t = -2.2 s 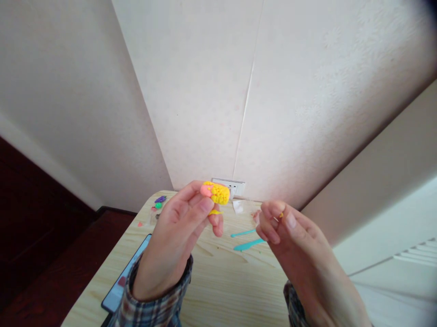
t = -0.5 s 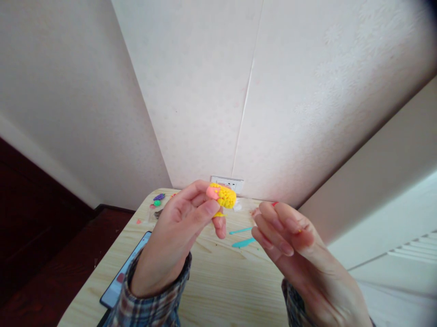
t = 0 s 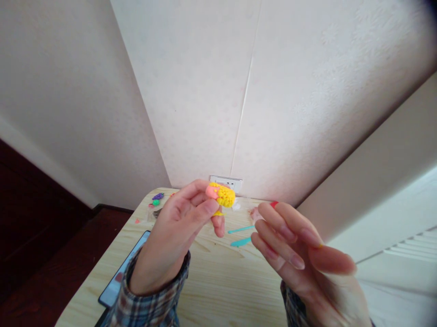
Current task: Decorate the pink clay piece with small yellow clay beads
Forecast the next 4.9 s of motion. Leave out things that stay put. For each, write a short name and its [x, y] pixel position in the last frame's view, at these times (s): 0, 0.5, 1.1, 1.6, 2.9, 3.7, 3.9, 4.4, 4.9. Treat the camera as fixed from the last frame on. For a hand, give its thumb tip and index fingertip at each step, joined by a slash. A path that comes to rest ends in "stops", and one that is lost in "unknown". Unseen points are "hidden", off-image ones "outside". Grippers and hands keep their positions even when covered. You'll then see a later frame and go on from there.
pink clay piece covered with yellow beads: [221, 194] [222, 194] [224, 196] [276, 260] [291, 294] [252, 211] [255, 214] [257, 213] [259, 213]
thin yellow clay strip: [218, 213] [218, 214] [219, 215] [261, 275] hidden [249, 231] [254, 235] hidden hidden
small yellow clay bead: [307, 232] [317, 236] hidden hidden hidden hidden hidden hidden hidden
left hand: [222, 192]/[218, 208] [221, 192]/[217, 206] [226, 196]/[222, 204] [285, 258]/[284, 266] [315, 297]/[305, 302] [259, 215]/[252, 207] [267, 222]/[258, 211] [264, 214]/[261, 208] [262, 216]/[263, 205]
right hand: [348, 252]/[314, 251] [340, 238]/[306, 248] [281, 216]/[275, 234] [306, 240]/[290, 255] [305, 276]/[282, 241] [260, 240]/[255, 240] [257, 236]/[253, 237] [256, 230]/[251, 231] [253, 228]/[252, 229]

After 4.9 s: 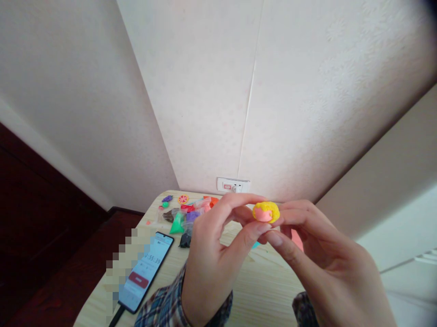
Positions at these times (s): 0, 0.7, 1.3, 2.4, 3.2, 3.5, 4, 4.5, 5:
pink clay piece covered with yellow beads: [266, 213] [252, 214] [208, 190] [242, 198] [247, 237] [255, 249] [258, 265] [255, 247] [240, 204]
thin yellow clay strip: hidden [254, 238] [208, 210] [234, 206] hidden hidden hidden hidden hidden
left hand: [269, 215]/[270, 205] [256, 219]/[253, 213] [210, 187]/[211, 193] [235, 191]/[246, 205] [254, 229]/[251, 246] [267, 246]/[263, 258] [272, 272]/[261, 277] [263, 251]/[261, 256] [249, 203]/[243, 205]
right hand: [261, 227]/[260, 230] [270, 232]/[272, 253] [277, 207]/[269, 228] [284, 194]/[280, 210] [253, 217]/[251, 227] [267, 247]/[266, 241] [266, 279]/[252, 247] [255, 236]/[235, 211] [249, 228]/[245, 227]

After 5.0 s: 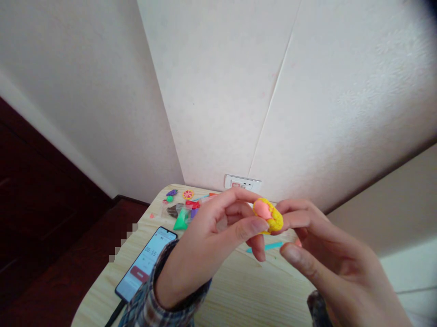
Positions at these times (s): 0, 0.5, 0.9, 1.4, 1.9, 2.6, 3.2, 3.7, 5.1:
pink clay piece covered with yellow beads: [268, 215] [273, 210] [268, 205] [272, 208] [265, 203] [264, 203] [258, 200] [260, 203] [254, 234]
thin yellow clay strip: hidden hidden [264, 228] [266, 231] [263, 230] [265, 234] [260, 230] [258, 231] [246, 246]
left hand: [284, 217]/[270, 215] [273, 214]/[275, 208] [274, 210]/[269, 205] [280, 217]/[273, 203] [274, 204]/[264, 205] [282, 206]/[257, 208] [268, 198]/[257, 203] [269, 198]/[259, 207] [261, 234]/[251, 233]
right hand: [277, 245]/[269, 241] [263, 223]/[260, 236] [260, 224]/[260, 230] [267, 223]/[262, 231] [268, 225]/[264, 233] [280, 219]/[277, 233] [266, 235]/[265, 241] [273, 225]/[272, 234] [281, 236]/[276, 244]

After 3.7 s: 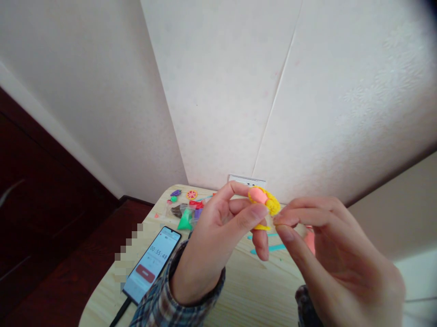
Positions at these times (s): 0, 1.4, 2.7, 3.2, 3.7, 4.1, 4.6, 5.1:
pink clay piece covered with yellow beads: [264, 200] [258, 232] [252, 270] [241, 249] [247, 260] [251, 271] [252, 279] [253, 287]
thin yellow clay strip: [262, 228] [250, 245] [242, 274] [233, 255] [238, 265] [240, 275] [242, 281] [243, 280]
small yellow clay bead: hidden hidden hidden hidden hidden [262, 265] [256, 272] hidden
left hand: [273, 195]/[263, 204] [265, 232]/[256, 232] [253, 263]/[254, 278] [243, 246]/[241, 254] [250, 257]/[249, 267] [253, 267]/[253, 277] [254, 275]/[253, 283] [257, 284]/[251, 291]
right hand: [278, 223]/[276, 232] [286, 235]/[281, 244] [255, 265]/[250, 263] [261, 266]/[256, 266] [255, 269]/[252, 273] [258, 261]/[259, 268] [254, 269]/[255, 274] [252, 277]/[249, 274]

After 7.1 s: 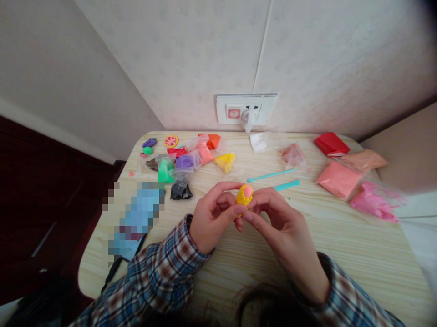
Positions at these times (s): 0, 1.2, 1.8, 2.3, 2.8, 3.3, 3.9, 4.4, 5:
pink clay piece covered with yellow beads: [244, 195] [242, 194] [243, 195] [242, 195] [238, 192] [240, 193] [240, 192] [238, 187] [237, 190]
thin yellow clay strip: hidden [237, 216] [240, 213] [239, 214] [236, 212] [237, 212] [237, 211] [236, 206] [235, 210]
left hand: [251, 204]/[244, 188] [243, 205]/[243, 189] [247, 203]/[244, 189] [249, 201]/[243, 189] [243, 197]/[239, 186] [248, 199]/[240, 187] [249, 198]/[240, 187] [242, 195]/[238, 184] [242, 195]/[238, 185]
right hand: [241, 208]/[244, 211] [255, 207]/[251, 213] [248, 204]/[252, 222] [242, 207]/[244, 210] [246, 203]/[247, 208] [242, 207]/[242, 206] [240, 206]/[241, 216] [255, 192]/[250, 200] [243, 207]/[247, 213]

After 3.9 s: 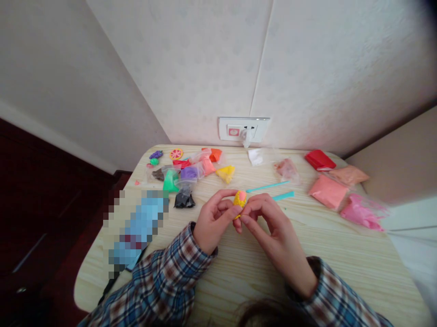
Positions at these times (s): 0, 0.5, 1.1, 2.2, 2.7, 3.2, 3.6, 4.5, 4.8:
pink clay piece covered with yellow beads: [240, 200] [238, 196] [237, 198] [233, 193] [235, 193] [233, 194] [247, 211] stops
thin yellow clay strip: [238, 217] [237, 213] [236, 216] [231, 210] [233, 211] [231, 212] [240, 227] stops
left hand: [248, 204]/[240, 195] [242, 202]/[238, 193] [242, 202]/[238, 194] [238, 199]/[232, 191] [237, 200]/[234, 190] [237, 200]/[233, 191] [250, 216]/[251, 212] [244, 214]/[252, 213] [248, 217]/[251, 216]
right hand: [240, 212]/[241, 222] [254, 200]/[249, 208] [243, 212]/[246, 219] unknown

